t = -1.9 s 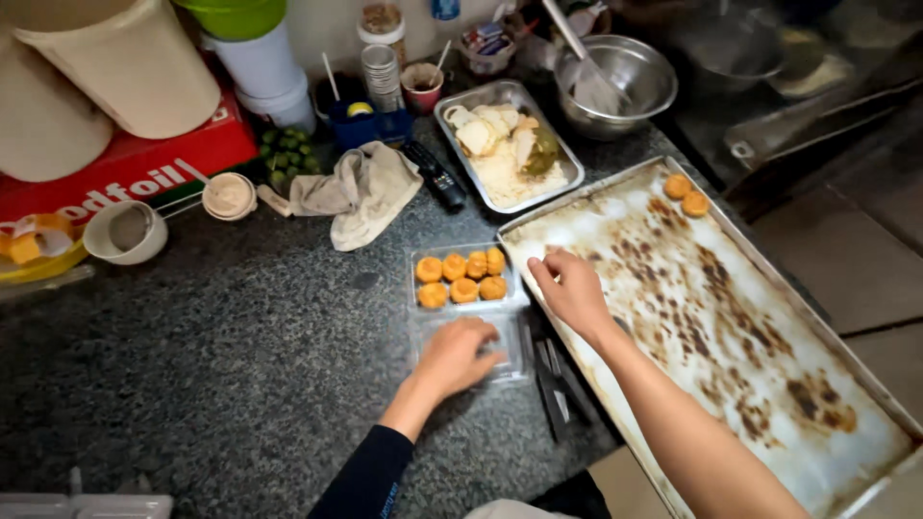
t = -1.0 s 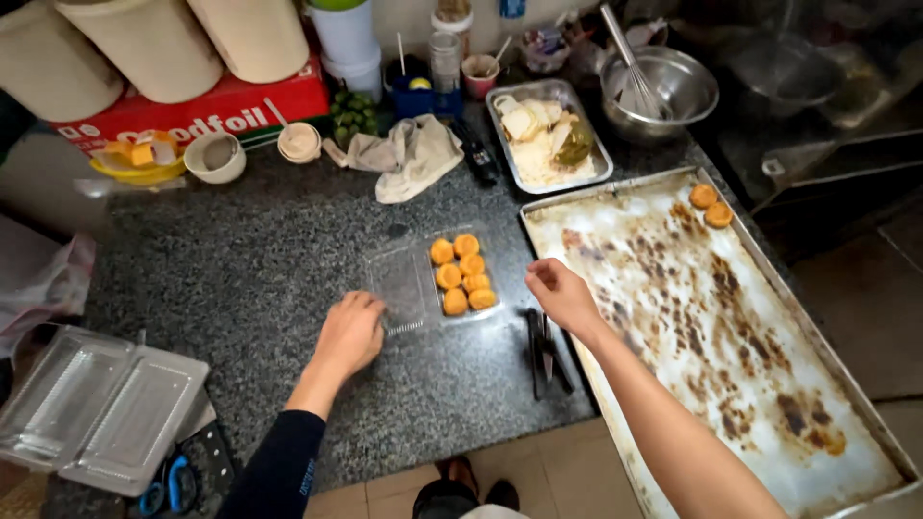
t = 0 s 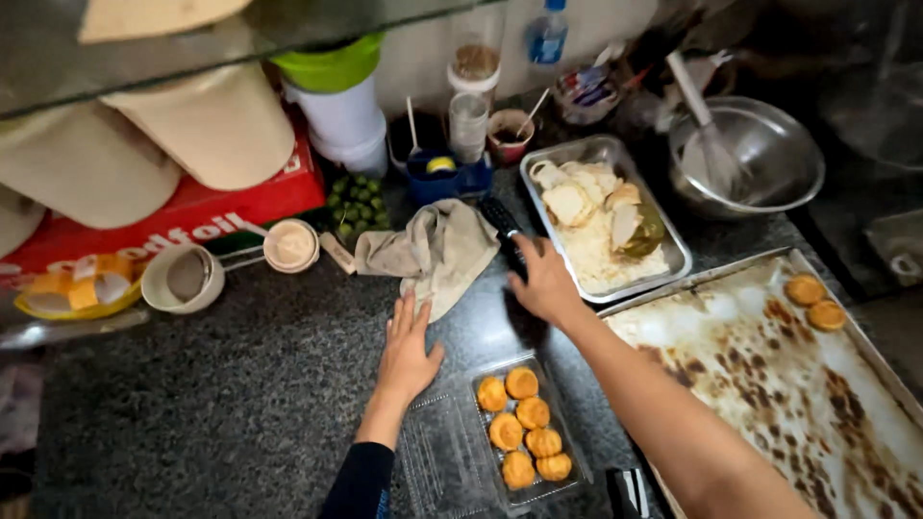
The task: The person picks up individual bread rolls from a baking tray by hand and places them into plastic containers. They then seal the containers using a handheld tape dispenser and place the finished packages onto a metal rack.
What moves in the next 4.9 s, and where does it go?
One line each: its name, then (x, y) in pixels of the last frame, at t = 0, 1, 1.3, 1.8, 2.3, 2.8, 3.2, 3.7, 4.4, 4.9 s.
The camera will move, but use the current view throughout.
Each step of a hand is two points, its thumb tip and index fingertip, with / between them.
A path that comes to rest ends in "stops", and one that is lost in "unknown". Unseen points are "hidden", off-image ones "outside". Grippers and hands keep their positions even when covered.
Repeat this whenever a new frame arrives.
clear plastic clamshell container of rolls: (498, 440) (498, 440) (498, 440) (481, 451) outside outside outside outside outside outside
black stapler: (629, 495) (629, 495) (629, 495) (629, 495) (653, 505) outside outside outside outside outside
left hand: (439, 347)/(426, 301) (418, 359)/(401, 316) (387, 425)/(362, 402) (416, 503)/(397, 498) outside outside outside outside outside outside
right hand: (510, 278)/(516, 234) (517, 287)/(528, 242) (562, 336)/(572, 327) (613, 492)/(625, 479) outside/(676, 473) outside outside outside outside outside

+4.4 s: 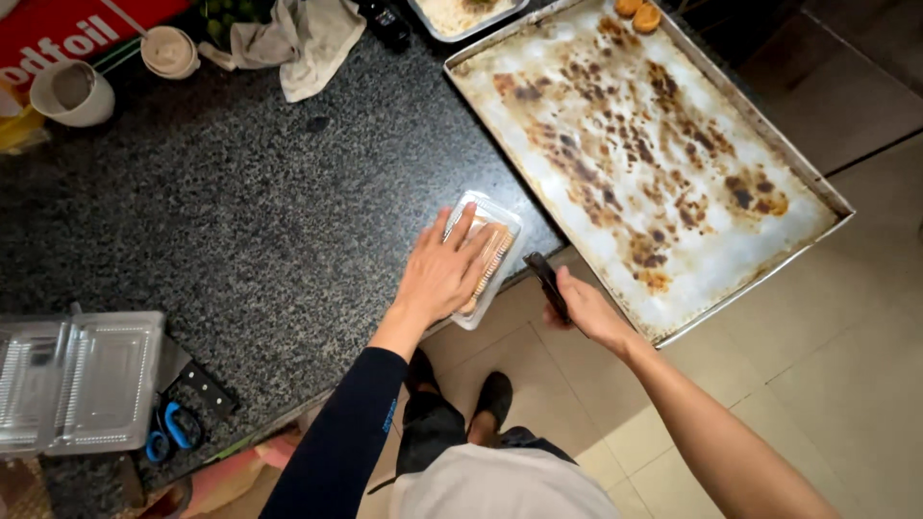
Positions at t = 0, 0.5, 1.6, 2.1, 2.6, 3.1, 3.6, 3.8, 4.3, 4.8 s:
clear plastic clamshell container of rolls: (477, 258) (479, 254) (474, 249) (437, 220) (437, 219) (437, 218) (431, 213) stops
black stapler: (548, 285) (535, 297) (524, 288) (570, 242) (546, 254) (523, 283) (504, 284) (500, 284) (498, 280) (520, 274)
left hand: (481, 261)/(489, 227) (489, 263)/(491, 225) (489, 258)/(489, 220) (431, 251)/(397, 221) (458, 277)/(460, 291) (467, 271)/(474, 280) (462, 269)/(469, 276) (465, 267)/(471, 276) (465, 267)/(472, 276) (456, 268)/(460, 280)
right hand: (562, 268)/(547, 306) (542, 281)/(551, 321) (527, 276)/(546, 310) (552, 243)/(542, 228) (528, 258)/(524, 263) (532, 263)/(526, 301) (506, 269)/(520, 313) (502, 269)/(518, 314) (498, 266)/(517, 310) (505, 286)/(516, 295)

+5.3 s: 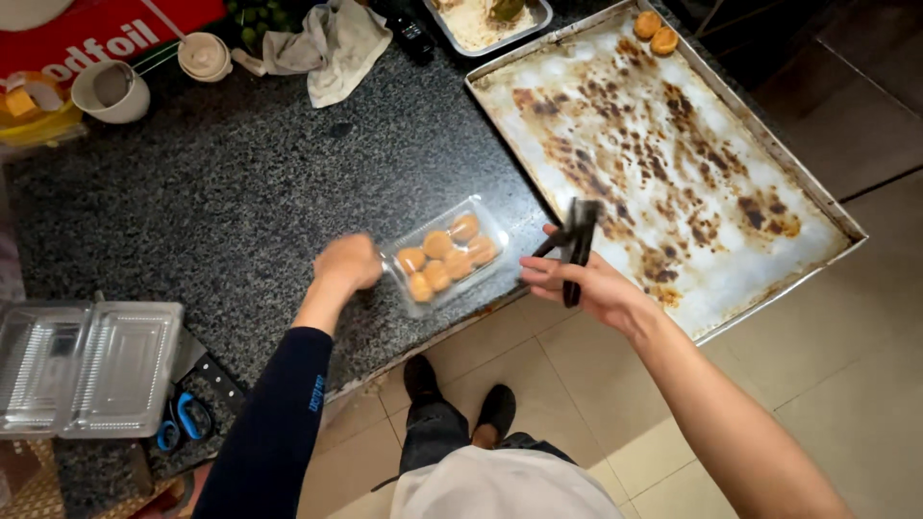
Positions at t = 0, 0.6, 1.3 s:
clear plastic clamshell container of rolls: (446, 254) (433, 271) (442, 289)
black stapler: (575, 249) (579, 261) (551, 315)
left hand: (376, 262)/(373, 254) (475, 268)/(479, 232) (509, 271)/(506, 269)
right hand: (549, 260)/(542, 229) (571, 252)/(561, 278) (560, 297)/(561, 339)

